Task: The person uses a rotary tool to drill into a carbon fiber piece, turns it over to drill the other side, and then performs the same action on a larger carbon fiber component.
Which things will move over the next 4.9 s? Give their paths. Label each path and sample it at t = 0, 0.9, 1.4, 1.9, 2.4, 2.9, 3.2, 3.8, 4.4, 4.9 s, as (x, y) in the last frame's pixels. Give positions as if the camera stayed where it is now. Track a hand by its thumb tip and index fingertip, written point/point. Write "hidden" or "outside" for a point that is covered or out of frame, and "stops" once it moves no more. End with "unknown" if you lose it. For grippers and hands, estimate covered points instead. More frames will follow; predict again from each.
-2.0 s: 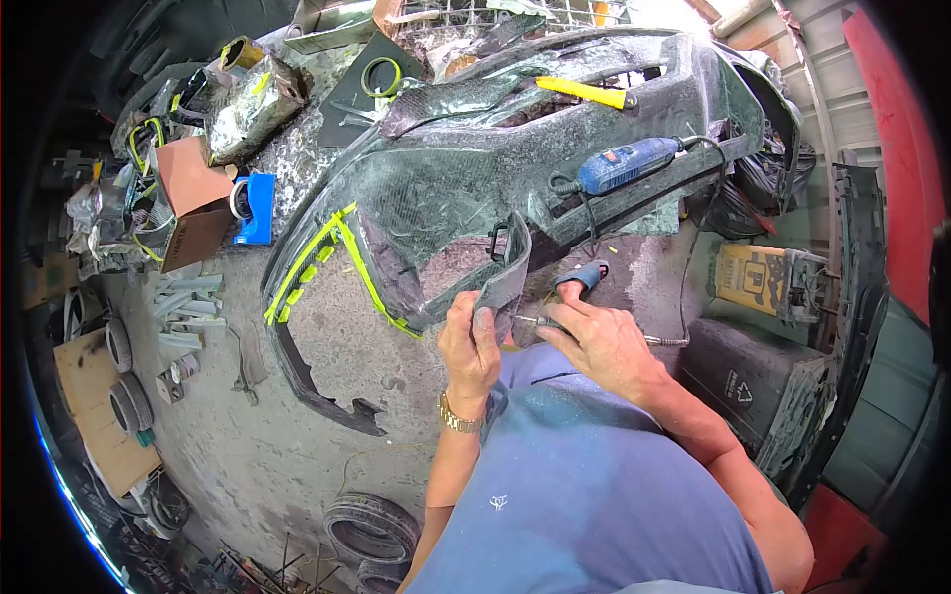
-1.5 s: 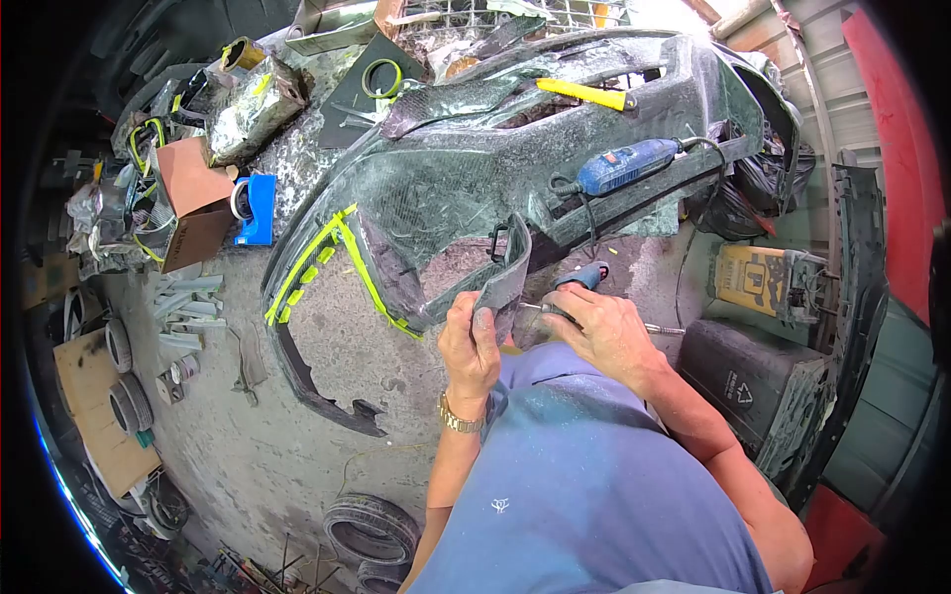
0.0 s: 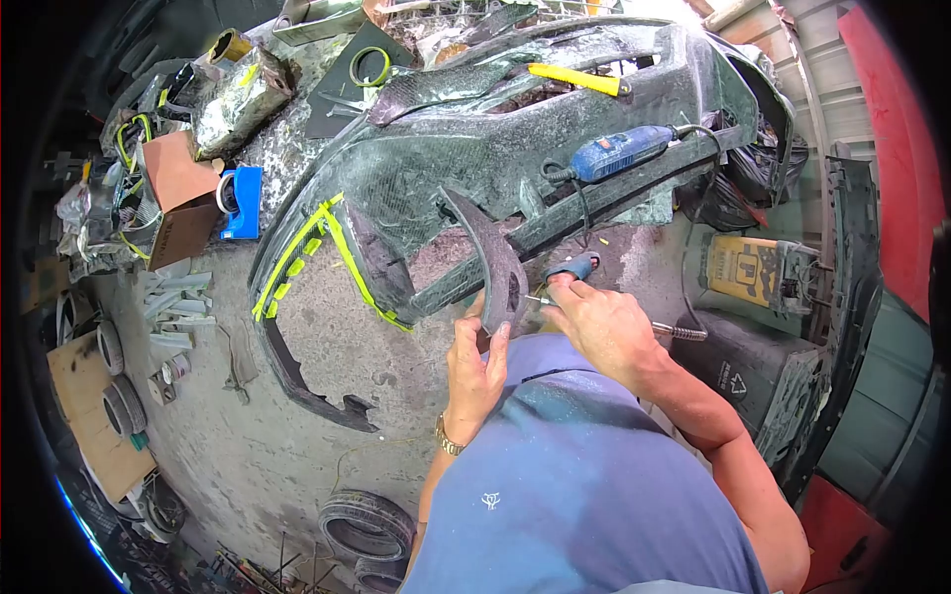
left hand: (505, 327)/(485, 326) (504, 327)/(486, 326) (509, 324)/(488, 322) (507, 325)/(488, 323) (504, 325)/(486, 323) (502, 324)/(485, 323) (499, 324)/(483, 323) (515, 321)/(500, 320) stops

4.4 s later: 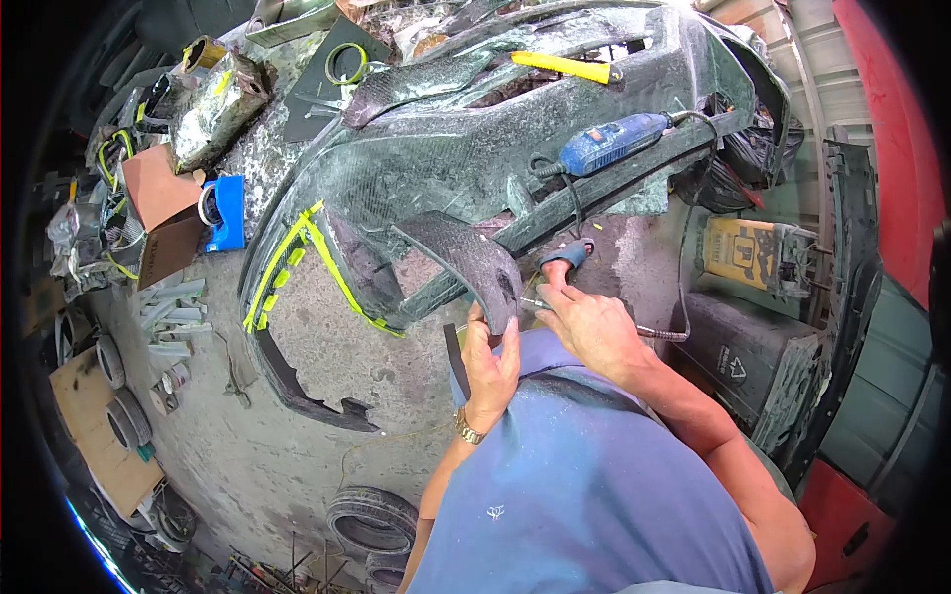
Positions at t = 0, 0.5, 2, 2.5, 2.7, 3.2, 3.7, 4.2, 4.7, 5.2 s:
curved carbon fiber cover with a hole: (474, 261) (472, 261) (420, 254) (421, 251) (425, 274) (431, 231) (441, 230) stops
rotary tool handpiece on flexible shaft: (574, 313) (570, 312) (639, 243) (575, 293) (595, 288) (581, 285) (550, 283) (552, 274) (551, 274) (544, 285)
left hand: (511, 322)/(498, 321) (510, 322)/(496, 325) (446, 343)/(400, 299) (446, 344)/(399, 282) (417, 358)/(408, 282) (413, 240)/(401, 228) (424, 239)/(414, 229) (436, 243)/(420, 238) stops
right hand: (544, 317)/(554, 299) (545, 317)/(553, 301) (616, 242)/(612, 219) (517, 305)/(511, 260) (529, 307)/(519, 273) (572, 287)/(568, 260) (536, 288)/(542, 274) (531, 277)/(538, 259) (526, 281)/(537, 268) (522, 287)/(532, 274)

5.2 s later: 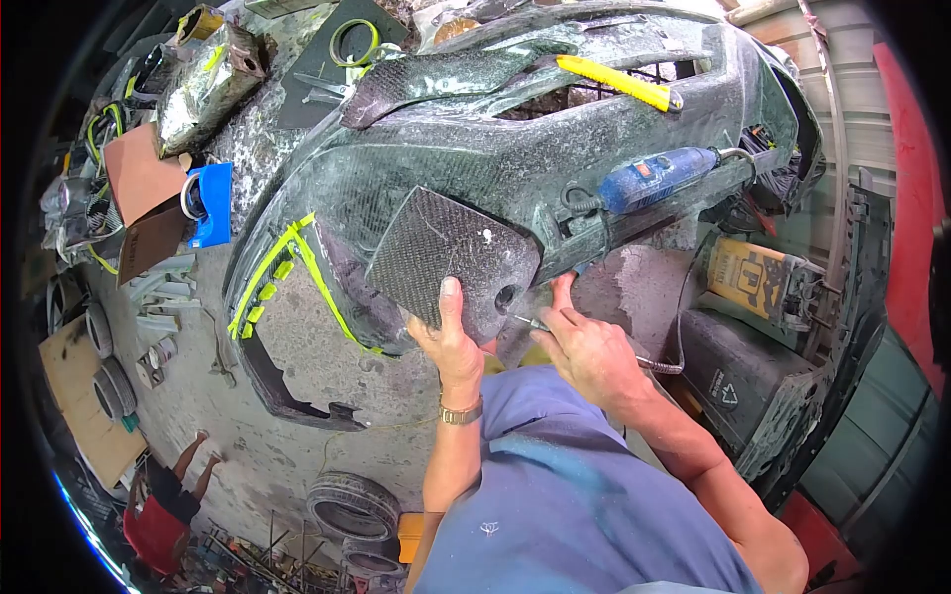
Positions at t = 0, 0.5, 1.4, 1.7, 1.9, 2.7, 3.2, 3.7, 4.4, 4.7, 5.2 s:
rotary tool handpiece on flexible shaft: (565, 336) (566, 332) (565, 337) (561, 340) (560, 340) (563, 338) (572, 336) (571, 341) (573, 332) (571, 336) (584, 328)
left hand: (450, 281)/(433, 267) (453, 282)/(435, 270) (445, 284)/(422, 271) (446, 287)/(422, 272) (447, 288)/(422, 273) (450, 289)/(426, 279) (459, 295)/(444, 290) unknown
right hand: (541, 336)/(552, 320) (541, 335)/(555, 322) (544, 337)/(562, 331) (540, 337)/(556, 332) (538, 340)/(554, 331) (541, 340)/(558, 330) (547, 339)/(563, 328) (545, 343)/(563, 335) (552, 336)/(561, 317) (551, 339)/(561, 321) (559, 329)/(573, 320)

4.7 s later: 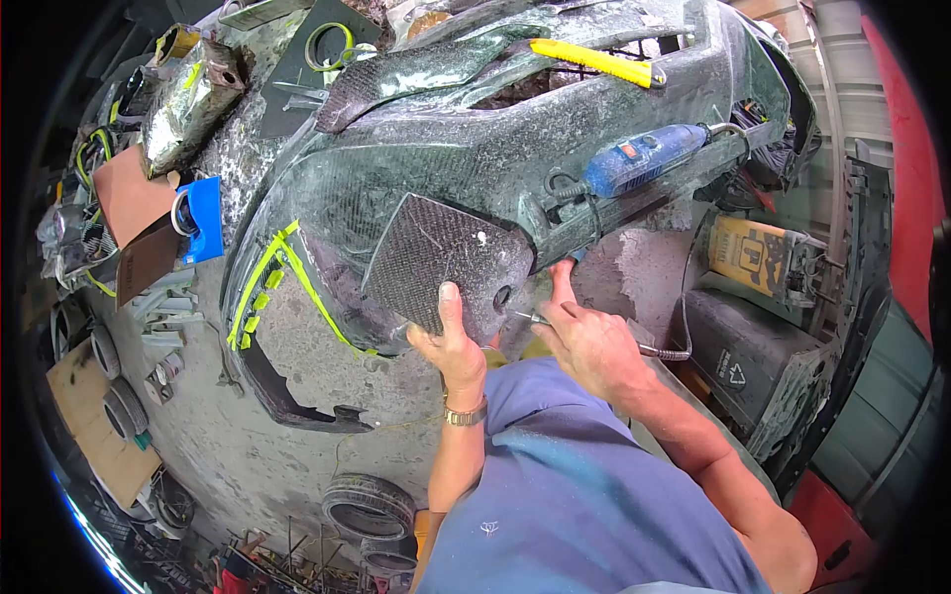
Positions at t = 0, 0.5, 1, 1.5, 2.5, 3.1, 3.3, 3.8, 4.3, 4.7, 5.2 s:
curved carbon fiber cover with a hole: (449, 267) (453, 269) (453, 270) (454, 270) (451, 271) (452, 269) (436, 270) (278, 215) (367, 336) (384, 332) (428, 371)
rotary tool handpiece on flexible shaft: (565, 327) (578, 317) (580, 316) (579, 320) (574, 321) (578, 319) (588, 314) (729, 292) (557, 412) (562, 434) (631, 401)
left hand: (446, 287)/(428, 277) (456, 289)/(434, 284) (459, 291)/(434, 292) (454, 290)/(459, 284) (455, 289)/(432, 287) (454, 288)/(432, 291) (428, 283)/(410, 282) (249, 236)/(246, 200) (325, 346)/(324, 308) (333, 331)/(339, 298) (362, 356)/(396, 328)
right hand: (545, 331)/(554, 311) (551, 320)/(567, 310) (555, 317)/(563, 278) (555, 319)/(563, 273) (548, 327)/(562, 313) (551, 321)/(565, 311) (570, 318)/(577, 305) (708, 297)/(704, 273) (537, 411)/(486, 375) (514, 462)/(460, 411) (563, 407)/(548, 361)

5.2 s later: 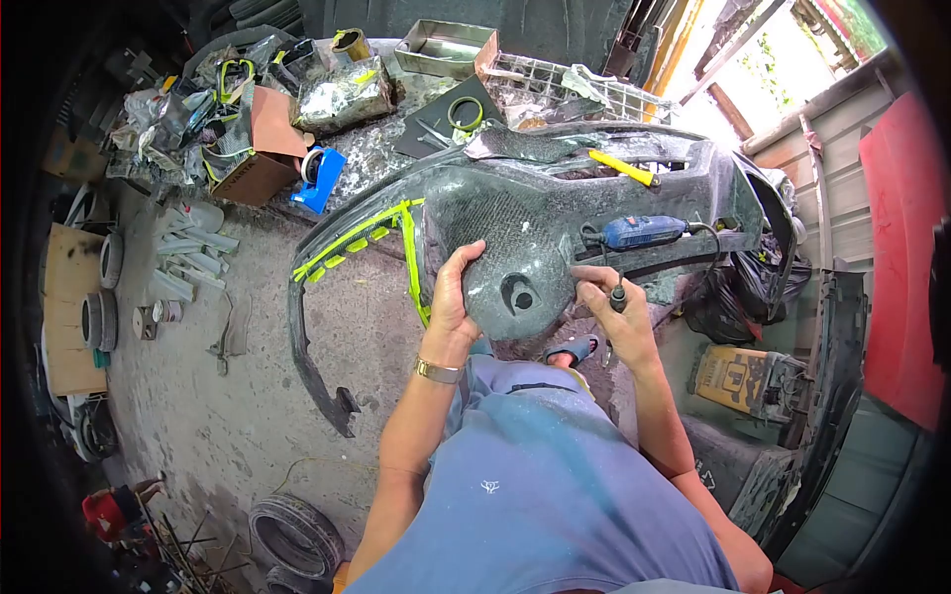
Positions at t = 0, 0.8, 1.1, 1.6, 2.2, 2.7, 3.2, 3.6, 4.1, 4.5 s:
curved carbon fiber cover with a hole: (511, 260) (548, 285) (578, 287) (587, 270) (560, 250) (496, 254) (483, 260) stops
rotary tool handpiece on flexible shaft: (618, 300) (626, 324) (659, 326) (658, 341) (645, 328) (619, 328) (604, 324) (599, 318) stops
left hand: (478, 241)/(499, 239) (514, 260)/(530, 258) (515, 264)/(492, 280) (542, 318)/(564, 297) (495, 269)/(510, 252) (489, 281)/(494, 261) (502, 290)/(483, 266) stops
right hand: (581, 290)/(574, 273) (594, 312)/(591, 308) (630, 308)/(620, 306) (625, 324)/(622, 315) (606, 315)/(604, 298) (601, 329)/(607, 315) (578, 323)/(586, 302) (567, 315)/(578, 302) unknown

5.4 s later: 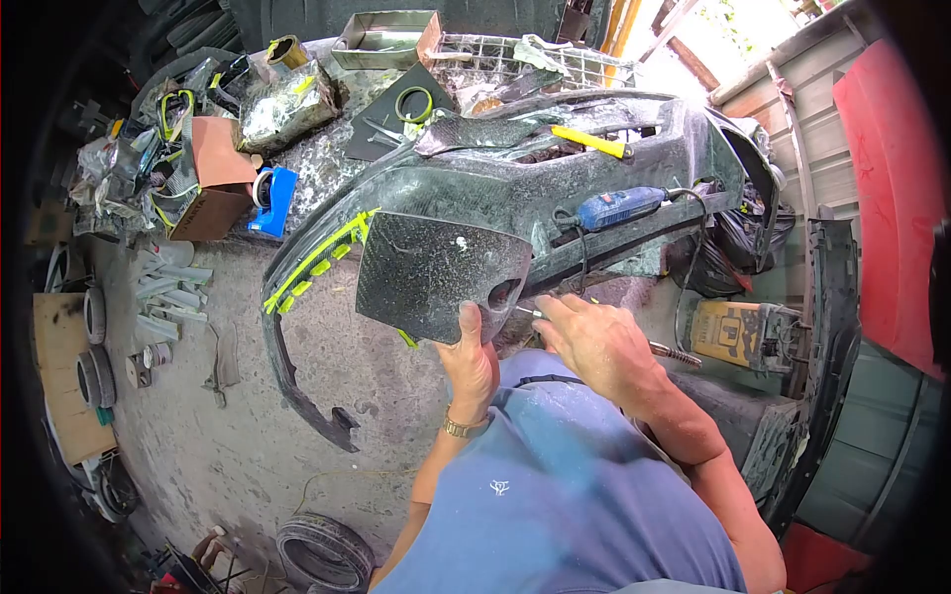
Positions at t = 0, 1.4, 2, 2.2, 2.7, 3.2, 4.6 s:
left hand: (466, 306)/(444, 280) (465, 300)/(443, 276) (469, 306)/(449, 281) (471, 309)/(450, 286) (473, 318)/(450, 295) (469, 325)/(448, 297) (463, 317)/(443, 290)

